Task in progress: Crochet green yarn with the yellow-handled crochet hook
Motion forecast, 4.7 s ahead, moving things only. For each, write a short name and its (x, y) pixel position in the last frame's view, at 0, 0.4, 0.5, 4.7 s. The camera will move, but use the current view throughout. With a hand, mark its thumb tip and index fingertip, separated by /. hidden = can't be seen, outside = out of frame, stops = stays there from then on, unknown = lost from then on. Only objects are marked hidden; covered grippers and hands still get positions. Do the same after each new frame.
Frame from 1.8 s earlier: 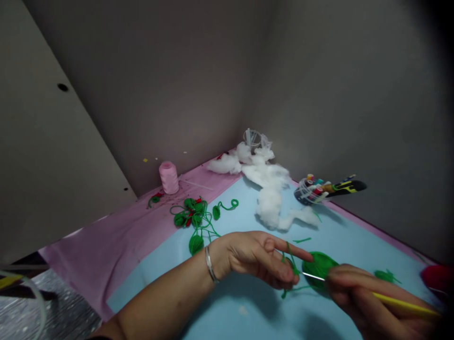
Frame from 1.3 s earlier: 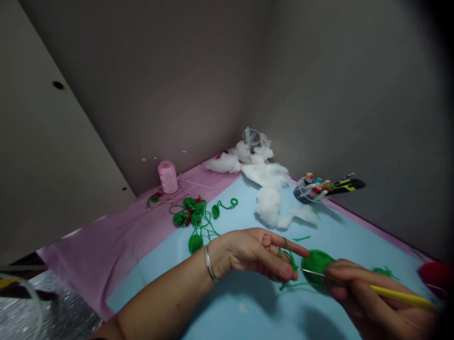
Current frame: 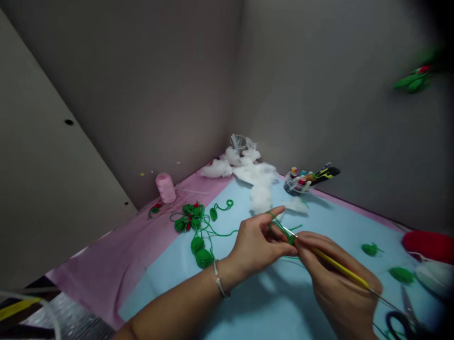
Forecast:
yellow-handled crochet hook: (337, 265) (380, 280) (409, 288) hidden
green crochet piece: (292, 239) (318, 236) (332, 238) outside
left hand: (312, 258)/(286, 211) (314, 240)/(314, 229) (317, 238)/(326, 238) outside/(384, 254)
right hand: (299, 243)/(303, 243) (328, 243)/(326, 233) (343, 248)/(342, 237) unknown

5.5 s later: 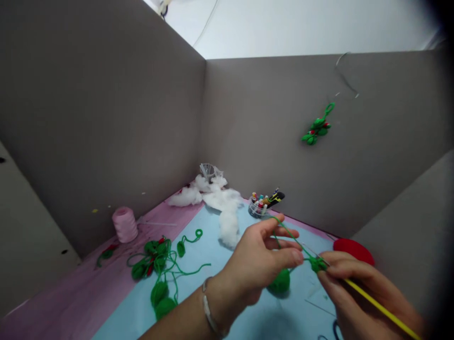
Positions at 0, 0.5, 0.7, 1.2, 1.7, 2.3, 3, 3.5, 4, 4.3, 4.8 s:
yellow-handled crochet hook: (365, 296) (348, 315) (345, 311) (308, 300) (295, 313) (293, 311) outside (299, 339) (304, 335) outside outside
green crochet piece: (318, 263) (308, 258) (307, 258) (273, 248) (268, 284) (272, 298) (270, 298) (268, 305) (275, 304) (288, 331) outside
left hand: (317, 261)/(290, 221) (326, 262)/(268, 203) (322, 260)/(273, 206) (294, 254)/(249, 204) (279, 294)/(247, 237) (275, 310)/(251, 254) (283, 315)/(243, 249) (280, 319)/(246, 245) (295, 333)/(255, 257) (286, 300)/(281, 295) (272, 278)/(267, 293)
right hand: (320, 275)/(331, 279) (317, 272)/(311, 273) (315, 269)/(308, 269) (284, 257)/(272, 243) (275, 292)/(271, 282) (279, 300)/(277, 294) (277, 313)/(273, 298) (274, 307)/(267, 298) (283, 309)/(278, 301) (297, 331)/(293, 322) (299, 334)/(296, 332)

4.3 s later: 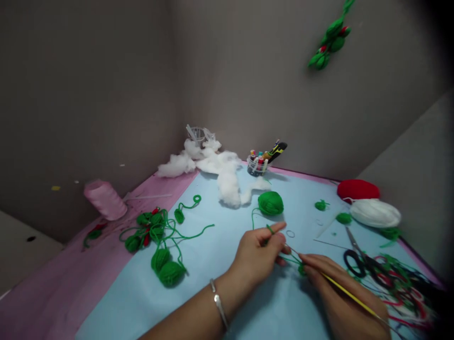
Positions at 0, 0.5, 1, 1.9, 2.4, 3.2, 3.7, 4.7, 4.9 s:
yellow-handled crochet hook: (344, 290) (359, 294) (351, 287) (361, 297) (364, 298) (364, 301) (348, 297) (356, 271) (355, 275)
green crochet piece: (302, 268) (315, 274) (316, 269) (319, 276) (321, 278) (320, 276) (306, 265) (298, 259) (297, 260)
left hand: (297, 241)/(290, 238) (280, 223)/(275, 239) (321, 261)/(288, 252) (295, 251)/(282, 248) (334, 269)/(304, 273) (303, 272)/(320, 269) (340, 287)/(309, 254) (313, 281)/(305, 251) (312, 280)/(306, 251)
right hand: (311, 266)/(306, 259) (313, 269)/(310, 267) (319, 274)/(315, 262) (325, 280)/(330, 276) (324, 277)/(329, 275) (322, 278)/(329, 279) (320, 286)/(314, 272) (339, 270)/(330, 263) (338, 273)/(330, 265)

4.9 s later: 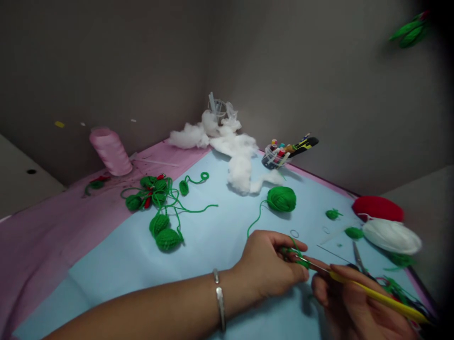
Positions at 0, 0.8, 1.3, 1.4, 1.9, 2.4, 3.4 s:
yellow-handled crochet hook: (365, 290) (369, 284) (363, 286) (359, 283) (363, 279) (380, 292) (339, 272)
green crochet piece: (299, 259) (299, 264) (298, 262) (299, 262) (305, 268) (304, 268) (301, 265)
left hand: (313, 282)/(310, 253) (309, 284)/(309, 257) (310, 284)/(310, 254) (311, 285)/(311, 253) (319, 291)/(318, 261) (314, 290)/(317, 261) (315, 288)/(309, 251)
right hand: (347, 283)/(335, 273) (350, 282)/(341, 273) (343, 276)/(332, 266) (342, 274)/(331, 266) (351, 275)/(338, 272) (359, 288)/(346, 276) (335, 262)/(326, 272)

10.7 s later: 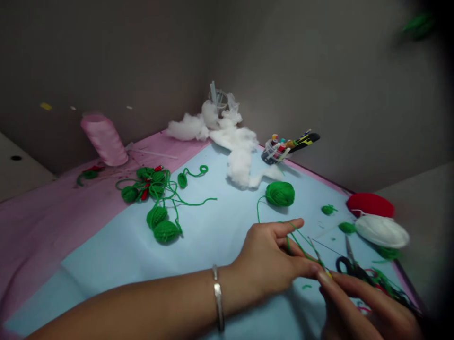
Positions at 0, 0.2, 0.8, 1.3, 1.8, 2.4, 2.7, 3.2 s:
yellow-handled crochet hook: (339, 284) (339, 285) (349, 284) (363, 288) (359, 290) (353, 291) (352, 281) (352, 274)
green crochet piece: (314, 261) (322, 274) (308, 254) (304, 250) (304, 255) (308, 266) (309, 263) (301, 258)
left hand: (348, 285)/(302, 222) (356, 303)/(308, 240) (340, 281)/(295, 227) (341, 288)/(292, 222) (340, 289)/(300, 238) (343, 322)/(304, 241) (326, 294)/(305, 234) (311, 276)/(308, 229)

